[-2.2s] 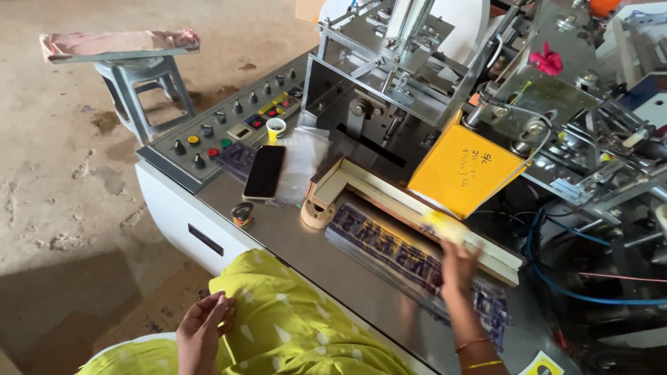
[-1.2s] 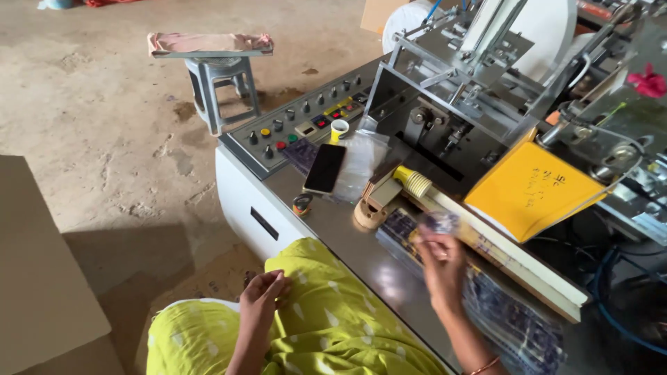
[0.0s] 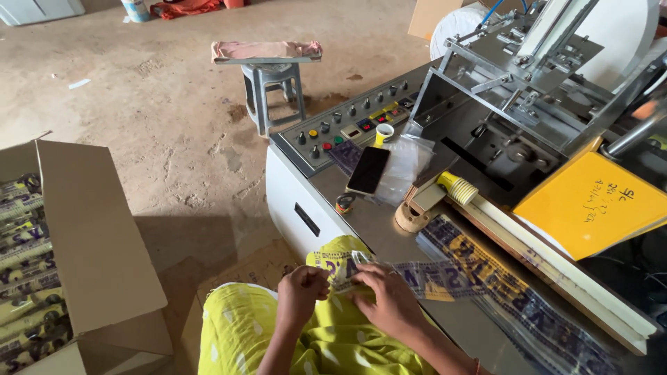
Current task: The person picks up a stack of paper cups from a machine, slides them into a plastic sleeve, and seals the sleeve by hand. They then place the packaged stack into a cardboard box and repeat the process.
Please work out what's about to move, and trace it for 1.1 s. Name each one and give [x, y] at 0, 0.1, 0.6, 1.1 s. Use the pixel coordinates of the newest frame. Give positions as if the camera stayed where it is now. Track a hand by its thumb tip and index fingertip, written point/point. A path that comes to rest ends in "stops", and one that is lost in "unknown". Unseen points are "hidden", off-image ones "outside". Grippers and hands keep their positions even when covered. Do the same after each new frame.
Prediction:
clear plastic sleeve with purple print: [406, 277] [413, 276] [409, 270] [415, 266]
left hand: [325, 271]/[323, 277] [333, 272]/[324, 283] [334, 276]/[329, 269] [340, 280]/[344, 267]
right hand: [353, 296]/[356, 277] [341, 277]/[345, 268] [356, 267]/[358, 275] [352, 273]/[354, 279]

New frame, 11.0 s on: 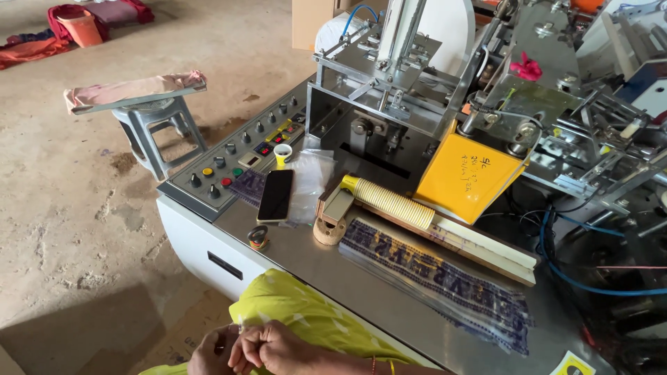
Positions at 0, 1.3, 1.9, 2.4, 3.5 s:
clear plastic sleeve with purple print: [236, 335] [213, 337] [222, 337] [227, 338] [232, 336]
left hand: [235, 330]/[228, 329] [208, 330]/[189, 334] [216, 328]/[217, 323] [230, 328]/[219, 324] [237, 336]/[228, 326]
right hand: [263, 357]/[262, 361] [260, 362]/[244, 355] [260, 363]/[244, 360] [254, 360]/[244, 352] [260, 360]/[244, 361]

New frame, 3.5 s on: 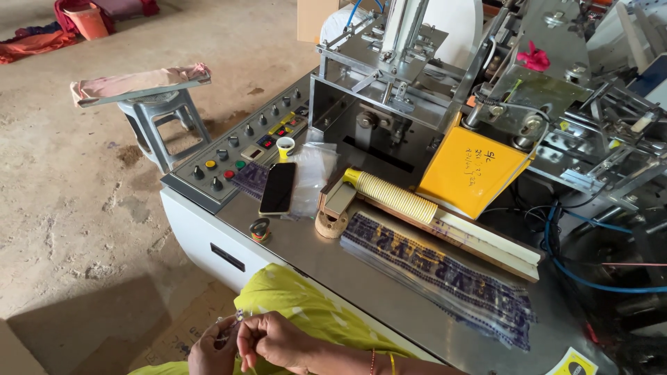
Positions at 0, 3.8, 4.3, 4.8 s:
long stack of yellow paper cups: [392, 196] [392, 196] [422, 204] [407, 203]
clear plastic sleeve with purple print: [233, 328] hidden hidden [218, 339]
right hand: [261, 353]/[245, 353] [477, 240]/[471, 241] [474, 235]/[485, 220] [471, 240]/[476, 221]

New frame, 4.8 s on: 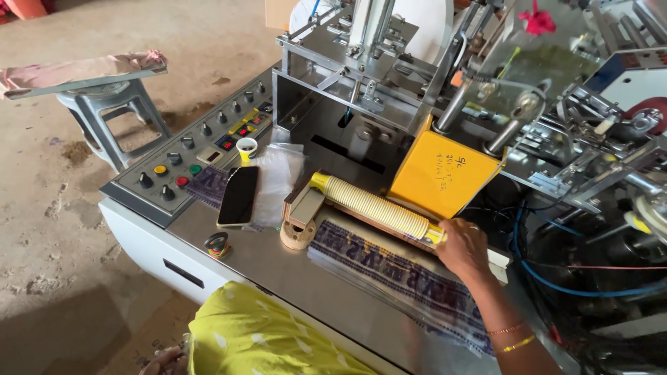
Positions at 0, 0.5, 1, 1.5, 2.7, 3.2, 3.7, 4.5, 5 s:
long stack of yellow paper cups: [371, 206] [370, 202] [357, 218] [344, 209] [214, 366] [222, 358] [227, 354] [137, 358] [158, 353]
clear plastic sleeve with purple print: [175, 355] [172, 358] [163, 352] [152, 349] [147, 343] [196, 350] [220, 354] [132, 363] [153, 352]
left hand: [184, 349]/[175, 343] [183, 351]/[174, 345] [165, 350]/[159, 342] [163, 351]/[146, 340] [150, 374]/[148, 340] unknown
right hand: [434, 243]/[439, 223] [426, 223]/[425, 211] [384, 236]/[384, 224] [330, 180]/[311, 191] [221, 362]/[215, 333] unknown

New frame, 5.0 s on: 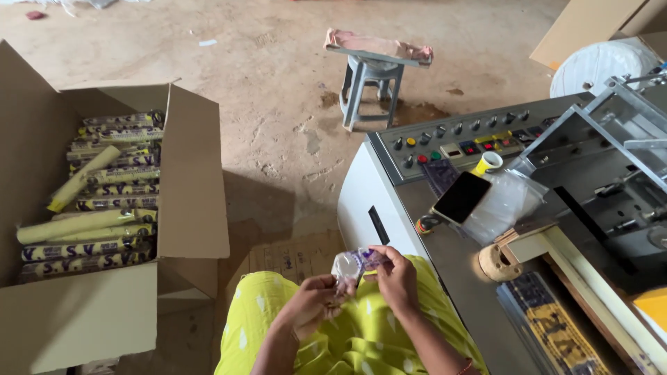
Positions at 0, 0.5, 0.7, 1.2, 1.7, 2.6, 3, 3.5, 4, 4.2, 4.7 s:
long stack of yellow paper cups: [347, 269] [322, 260] [330, 264] [348, 281] [349, 286] [342, 275] [335, 278] [326, 212] [174, 155] [84, 107] [118, 139]
clear plastic sleeve with purple print: [352, 266] [326, 259] [332, 265] [348, 279] [349, 284] [342, 275] [335, 278] [326, 209] [174, 155] [84, 107] [118, 139]
left hand: [341, 292]/[349, 289] [340, 268]/[344, 263] [338, 279]/[343, 275] [343, 283]/[346, 268] [344, 284]/[351, 268] [337, 265]/[339, 272] [315, 247]/[322, 247] [354, 263]/[327, 242] [188, 151]/[198, 152] [148, 132]/[128, 135] [357, 272]/[350, 270]
right hand: [374, 262]/[367, 249] [354, 287]/[349, 281] [357, 273]/[351, 264] [353, 263]/[351, 262] [353, 267]/[347, 262] [347, 277]/[353, 291] [353, 278]/[360, 292] [397, 245]/[389, 248] [354, 257]/[352, 254] stops

